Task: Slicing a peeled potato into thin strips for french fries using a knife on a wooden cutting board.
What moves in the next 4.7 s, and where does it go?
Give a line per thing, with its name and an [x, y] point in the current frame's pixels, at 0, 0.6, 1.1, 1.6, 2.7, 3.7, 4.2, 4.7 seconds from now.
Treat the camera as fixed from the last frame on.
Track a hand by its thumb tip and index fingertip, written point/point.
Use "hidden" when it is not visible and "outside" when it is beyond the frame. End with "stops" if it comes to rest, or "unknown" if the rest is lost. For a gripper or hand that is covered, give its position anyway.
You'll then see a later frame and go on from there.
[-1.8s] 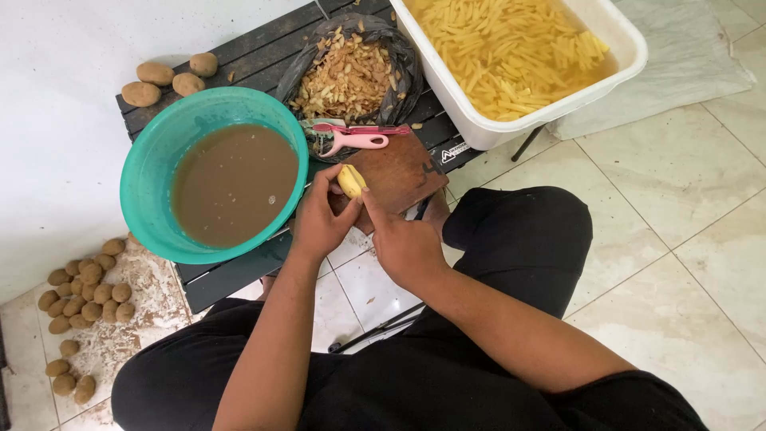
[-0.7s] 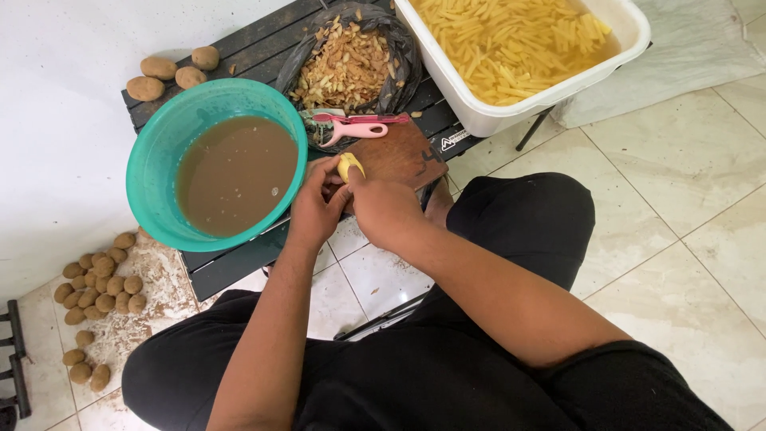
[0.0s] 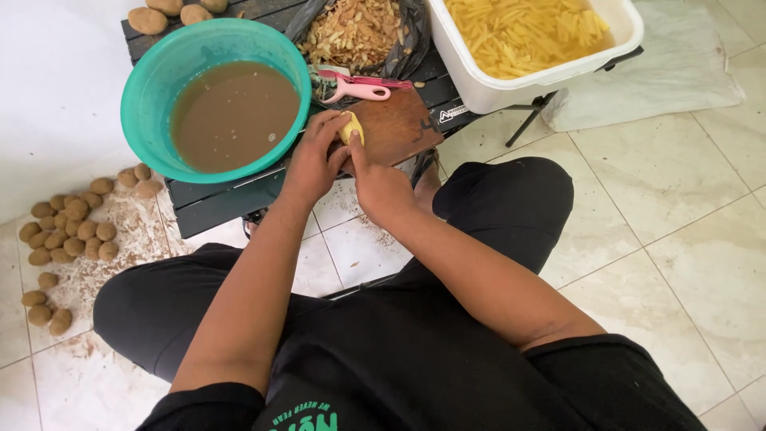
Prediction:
knife with orange handle: hidden hidden [354, 146] [386, 128] [402, 134] [390, 154] [395, 146] [390, 153]
peeled potato piece: [354, 127] [355, 132] [359, 134] [366, 126] [366, 126] [360, 135] [360, 139] [364, 142]
peeled potato half: [346, 131] [346, 135] [345, 141] [340, 137] [254, 128] stops
left hand: [351, 148]/[349, 116] [348, 144]/[346, 118] [346, 147]/[343, 121] [354, 153]/[333, 121] [350, 153]/[344, 127] [362, 152]/[355, 120] [368, 157]/[359, 125] [372, 164]/[354, 128]
right hand: [366, 173]/[360, 133] [369, 175]/[359, 140] [367, 180]/[361, 150] [406, 155]/[395, 127] [418, 157]/[410, 129] [400, 182]/[390, 148] [409, 175]/[400, 145] [405, 180]/[395, 151]

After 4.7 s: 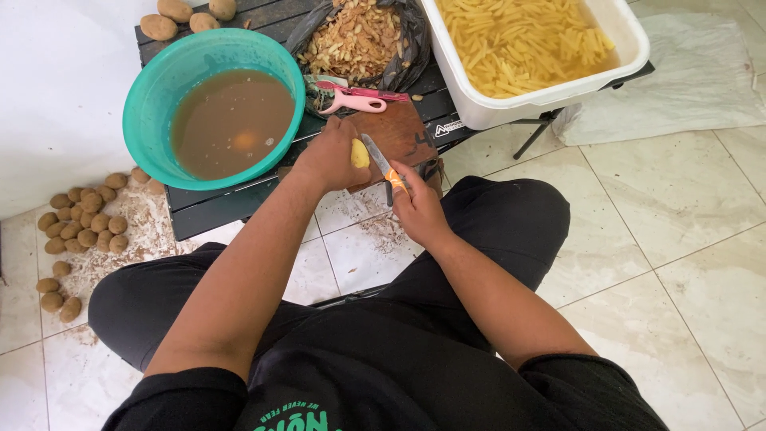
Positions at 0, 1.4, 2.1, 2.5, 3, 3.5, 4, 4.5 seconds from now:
knife with orange handle: [383, 165] [367, 177] [363, 184] [366, 176] [371, 167] [365, 165] [361, 163] [358, 166]
peeled potato piece: [359, 153] [346, 154] [345, 166] [349, 154] [348, 153] stops
left hand: [367, 175]/[351, 138] [355, 179]/[347, 133] [352, 187]/[349, 150] [342, 163]/[347, 146] [341, 165]/[355, 158] stops
right hand: [397, 192]/[389, 164] [378, 206]/[371, 172] [377, 209]/[369, 178] [384, 203]/[374, 174] [399, 192]/[388, 170] [390, 192]/[371, 165] [387, 194]/[363, 163] [378, 188]/[354, 157]

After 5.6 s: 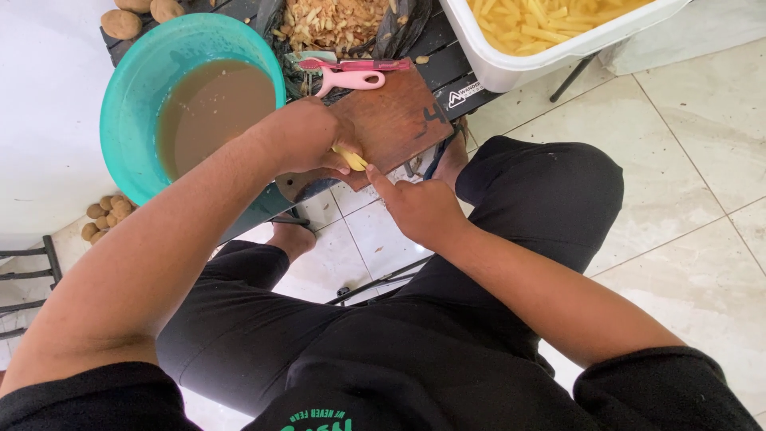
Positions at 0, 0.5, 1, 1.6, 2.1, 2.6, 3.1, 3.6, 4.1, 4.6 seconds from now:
knife with orange handle: [367, 169] [376, 173] [367, 174] [370, 175] [381, 146] [401, 151] [383, 165] [374, 168] [377, 165] [381, 168]
peeled potato piece: [351, 157] [351, 156] [355, 157] [347, 179] [347, 168] [347, 157] [351, 154] [351, 154] [356, 154] [359, 156]
oval potato slice: hidden [361, 149] [369, 135] stops
left hand: [345, 171]/[359, 156] [345, 169]/[362, 140] [353, 174]/[354, 148] [353, 185]/[349, 162] [336, 175]/[346, 148] [339, 167]/[343, 151] [341, 165]/[355, 154] [348, 166]/[363, 155] stops
right hand: [390, 190]/[371, 165] [393, 187]/[385, 166] [392, 193]/[380, 168] [392, 192]/[380, 167] [408, 171]/[398, 145] [428, 175]/[414, 151] [424, 189]/[392, 166] [411, 188]/[376, 165] [411, 187]/[376, 162] [413, 191]/[381, 168]

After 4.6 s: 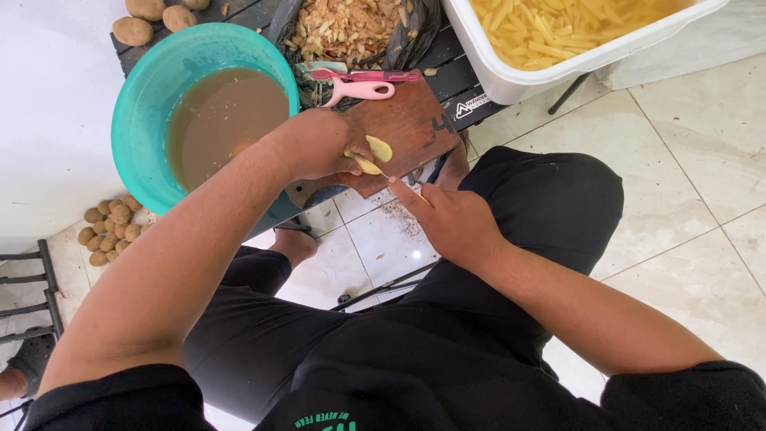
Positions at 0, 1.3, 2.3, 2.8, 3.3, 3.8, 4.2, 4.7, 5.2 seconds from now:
knife with orange handle: [387, 177] [381, 173] [371, 165] [382, 171] [386, 167] [394, 176] [390, 167] [382, 162] [373, 158]
right hand: [419, 200]/[387, 177] [412, 199]/[382, 172] [405, 190]/[377, 163] [419, 193]/[385, 166] [417, 189]/[388, 163] [432, 200]/[396, 176] [426, 188]/[396, 163] [419, 181]/[386, 156] [414, 178]/[378, 153]

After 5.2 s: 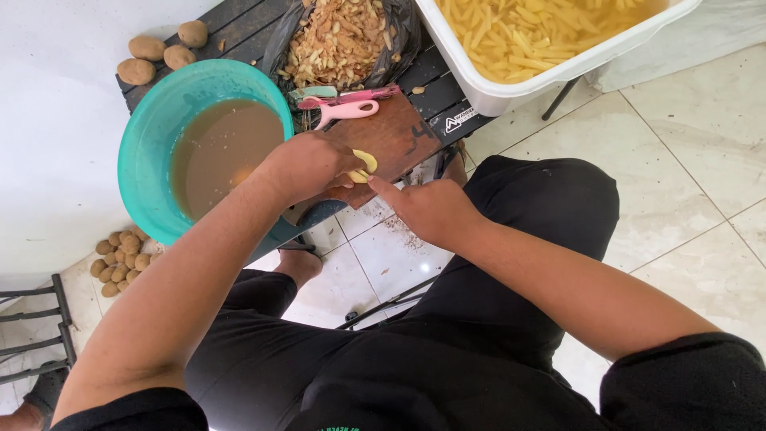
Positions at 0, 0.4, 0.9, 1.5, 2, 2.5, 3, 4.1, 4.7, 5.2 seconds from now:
knife with orange handle: [365, 176] [362, 173] [365, 175] [371, 183] [367, 177] [367, 171] [406, 157] [377, 180] [370, 179] [365, 172]
peeled potato piece: [357, 177] [356, 175] [357, 175] [360, 179] [355, 178] [356, 173] [346, 169] [354, 175] [352, 174] [344, 168]
oval potato slice: hidden hidden hidden [363, 175] [362, 170] [367, 150] stops
left hand: [348, 184]/[360, 169] [349, 183]/[360, 168] [349, 181]/[353, 164] [350, 180]/[352, 165] [349, 183]/[357, 157] [352, 180]/[347, 159] [340, 176]/[337, 161] [347, 183]/[353, 170] [347, 182]/[348, 169] [346, 182]/[345, 171]
right hand: [406, 192]/[370, 170] [397, 193]/[365, 171] [386, 194]/[370, 173] [401, 199]/[375, 180] [395, 194]/[371, 172] [389, 191]/[377, 171] [437, 178]/[419, 151] [410, 197]/[377, 177] [404, 197]/[369, 177] [380, 183]/[360, 170]

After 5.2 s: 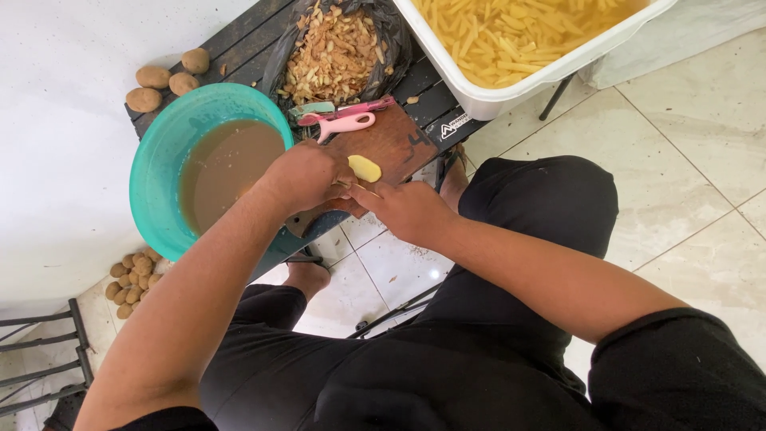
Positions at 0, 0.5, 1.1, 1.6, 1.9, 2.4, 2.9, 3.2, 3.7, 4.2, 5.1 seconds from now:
knife with orange handle: [363, 188] [360, 190] [369, 193] [371, 191] [375, 191] [384, 171] [379, 182] [366, 186] [355, 182] [351, 198] [349, 206]
peeled potato piece: [343, 184] [352, 187] [354, 185] [349, 178] [347, 178] [349, 187] [353, 195] [347, 200] [336, 196] stops
left hand: [345, 197]/[345, 186] [347, 197]/[344, 184] [350, 195]/[342, 182] [342, 188]/[349, 165] [351, 187]/[356, 164] [345, 199]/[340, 186] [348, 200]/[343, 202] [344, 206]/[342, 202] [340, 211]/[327, 193] stops
right hand: [377, 197]/[358, 186] [390, 204]/[365, 190] [401, 207]/[370, 191] [390, 201]/[375, 187] [391, 197]/[379, 185] [405, 182]/[389, 169] [399, 194]/[383, 178] [396, 201]/[377, 184] [389, 207]/[371, 183] [379, 235]/[366, 201] [379, 244]/[362, 209]

